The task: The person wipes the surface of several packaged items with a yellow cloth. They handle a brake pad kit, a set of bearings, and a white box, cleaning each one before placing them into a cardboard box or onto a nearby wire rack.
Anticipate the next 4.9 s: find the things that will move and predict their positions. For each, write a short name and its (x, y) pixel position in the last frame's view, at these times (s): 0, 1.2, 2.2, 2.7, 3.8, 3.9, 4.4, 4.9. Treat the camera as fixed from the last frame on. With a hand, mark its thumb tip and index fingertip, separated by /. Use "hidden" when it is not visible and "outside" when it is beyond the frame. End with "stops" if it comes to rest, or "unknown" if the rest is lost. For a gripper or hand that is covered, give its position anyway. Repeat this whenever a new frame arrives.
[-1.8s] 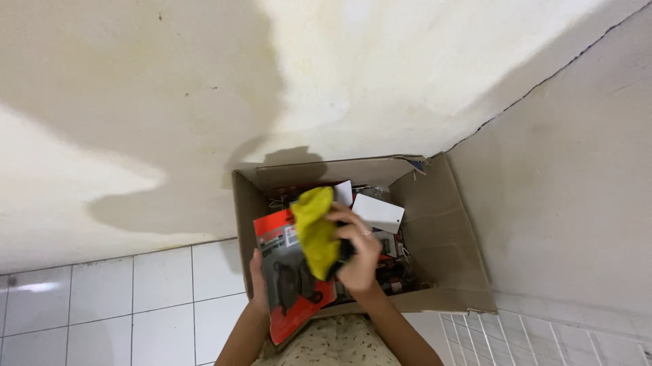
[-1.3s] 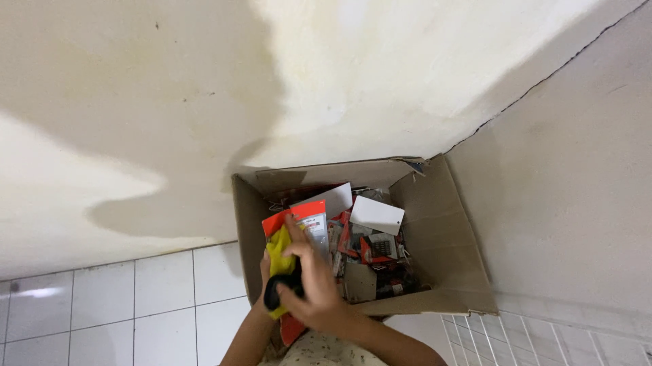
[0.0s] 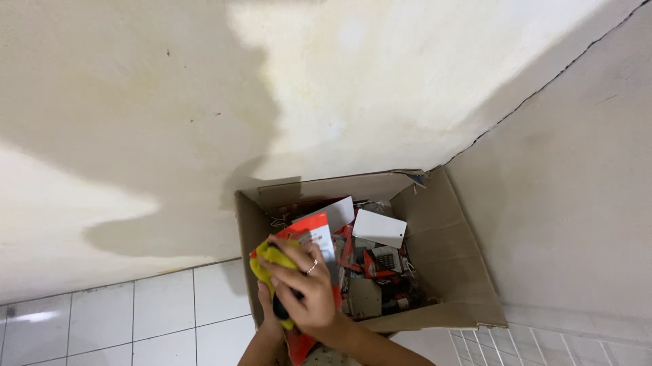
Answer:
red and grey brake pad kit package: (304, 280) (294, 291) (297, 292) (287, 290) (292, 281) (291, 279) (303, 284) (299, 282)
yellow cloth with black trim: (273, 274) (298, 258) (310, 247) (308, 259) (322, 254) (326, 252) (302, 258) (310, 239)
left hand: (257, 283)/(281, 264) (254, 279)/(284, 268) (266, 280)/(290, 268) (240, 278)/(273, 257) (248, 261)/(275, 242) (249, 260)/(284, 244) (269, 259)/(297, 253) (263, 278)/(302, 259)
right hand: (277, 279)/(263, 261) (296, 253)/(292, 240) (306, 240)/(307, 232) (305, 258)/(301, 248) (318, 246)/(319, 231) (320, 244)/(321, 228) (303, 257)/(296, 241) (310, 229)/(308, 223)

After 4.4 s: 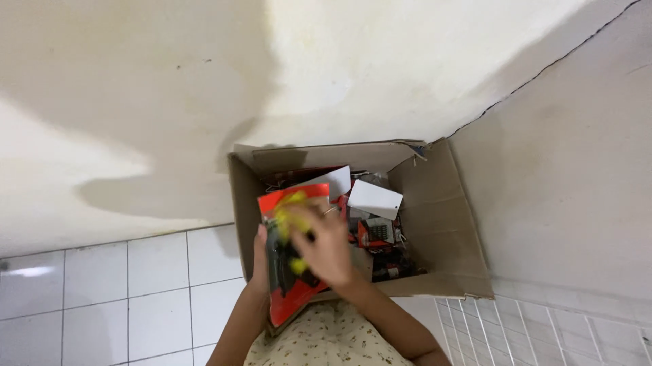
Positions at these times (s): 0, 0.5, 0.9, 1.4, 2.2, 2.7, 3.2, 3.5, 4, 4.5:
red and grey brake pad kit package: (293, 252) (289, 250) (287, 247) (273, 239) (264, 210) (255, 212) (275, 224) (262, 225) (322, 260) (313, 259)
yellow cloth with black trim: (291, 227) (300, 207) (301, 199) (279, 244) (274, 270) (317, 249) (322, 231) (321, 246) (308, 247) (324, 239)
left hand: (258, 227)/(288, 221) (252, 246)/(293, 227) (249, 243)/(285, 225) (224, 236)/(265, 217) (220, 234)/(261, 187) (193, 232)/(235, 168) (228, 242)/(258, 200) (205, 234)/(263, 181) (280, 227)/(305, 226) (271, 236)/(315, 228)
right hand: (292, 226)/(285, 208) (300, 197)/(298, 190) (301, 189)/(300, 179) (278, 241)/(277, 232) (264, 263)/(262, 252) (307, 245)/(305, 235) (316, 224)/(313, 212) (311, 241)/(309, 229) (303, 247)/(305, 219) (318, 236)/(327, 211)

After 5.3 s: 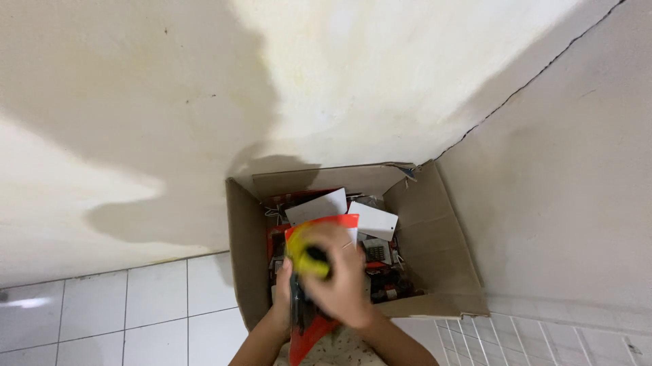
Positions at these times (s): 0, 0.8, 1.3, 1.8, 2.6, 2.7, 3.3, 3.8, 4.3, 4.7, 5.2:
red and grey brake pad kit package: (319, 283) (301, 261) (312, 249) (300, 246) (314, 256) (313, 255) (317, 256) (311, 264) (307, 261) (279, 245) (279, 256)
yellow cloth with black trim: (307, 254) (323, 234) (337, 218) (325, 211) (320, 221) (308, 231) (302, 228) (295, 240) (296, 234) (294, 217) (283, 225)
left hand: (282, 259)/(317, 257) (261, 235)/(299, 233) (266, 221)/(294, 216) (252, 222)/(275, 213) (272, 217)/(299, 213) (273, 216)/(299, 213) (275, 221)/(297, 214) (268, 222)/(291, 218) (265, 220)/(284, 217) (245, 205)/(264, 201) (237, 220)/(250, 209)
right hand: (307, 260)/(304, 237) (318, 234)/(313, 211) (330, 210)/(332, 193) (318, 204)/(316, 187) (309, 219)/(304, 207) (302, 231)/(295, 218) (294, 228)/(291, 220) (290, 246)/(283, 235) (289, 240)/(286, 227) (290, 225)/(283, 199) (279, 230)/(270, 212)

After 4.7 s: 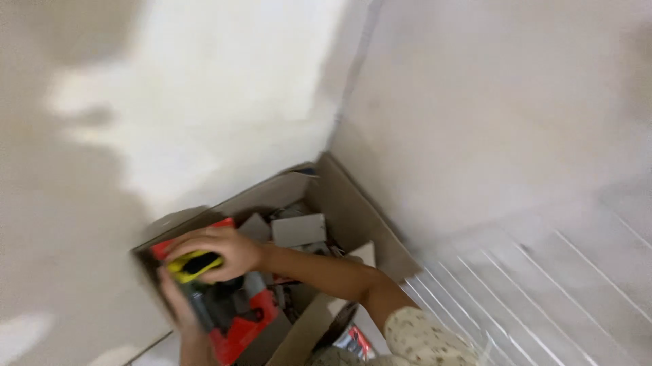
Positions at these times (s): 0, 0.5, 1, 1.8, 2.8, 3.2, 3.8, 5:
red and grey brake pad kit package: (217, 293) (220, 305) (205, 318) (211, 331) (227, 306) (231, 300) (247, 298) (250, 299)
yellow cloth with black trim: (197, 268) (189, 281) (180, 292) (180, 300) (205, 274) (204, 265) (186, 307) (199, 281)
left hand: (160, 270)/(183, 256) (154, 291)/(170, 271) (140, 307)/(166, 286) (137, 342)/(180, 291) (162, 332)/(188, 293) (169, 326)/(179, 293) (190, 321)/(199, 295) (191, 328)/(200, 301)
right hand: (197, 278)/(172, 257) (187, 288)/(166, 275) (177, 283)/(147, 264) (168, 289)/(146, 267) (188, 276)/(170, 264) (197, 260)/(169, 256) (195, 309)/(165, 305) (185, 282)/(162, 270)

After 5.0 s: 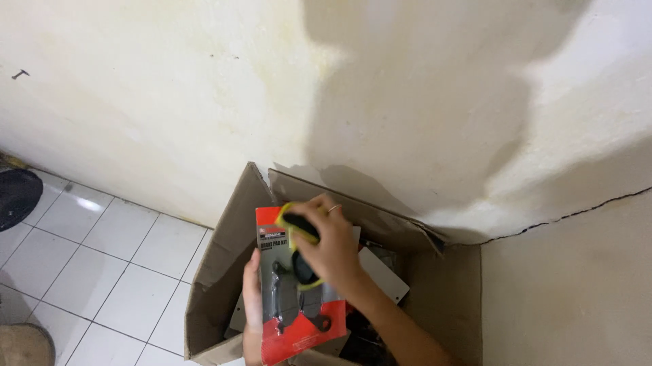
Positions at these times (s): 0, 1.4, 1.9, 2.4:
red and grey brake pad kit package: (303, 284) (314, 287) (318, 274) (321, 282)
yellow cloth with black trim: (302, 242) (329, 223) (317, 241) (333, 248)
left hand: (254, 257)/(275, 245) (253, 301)/(269, 295) (263, 329)/(280, 324) (282, 264)/(297, 259)
right hand: (293, 232)/(292, 210) (326, 227)/(319, 203) (321, 255)/(303, 237) (325, 254)/(314, 241)

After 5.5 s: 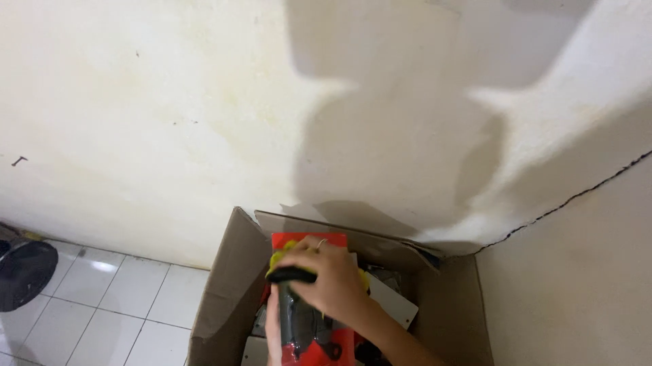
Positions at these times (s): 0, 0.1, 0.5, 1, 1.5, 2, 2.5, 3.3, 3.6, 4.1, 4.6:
red and grey brake pad kit package: hidden (318, 306) (322, 311) (331, 309) (336, 316) (324, 312) (324, 306) (333, 314) (333, 307) (321, 296) (320, 294)
yellow cloth with black trim: (291, 268) (291, 270) (334, 296) (333, 267) (324, 282) (313, 285) (330, 276) (325, 277) (317, 293) (322, 271) (307, 283)
right hand: (287, 282)/(279, 268) (282, 284)/(278, 270) (313, 284)/(302, 266) (325, 259)/(319, 230) (314, 267)/(309, 242) (304, 279)/(295, 253) (316, 264)/(305, 243) (316, 256)/(311, 237) (304, 277)/(294, 256) (311, 253)/(305, 232) (302, 278)/(288, 254)

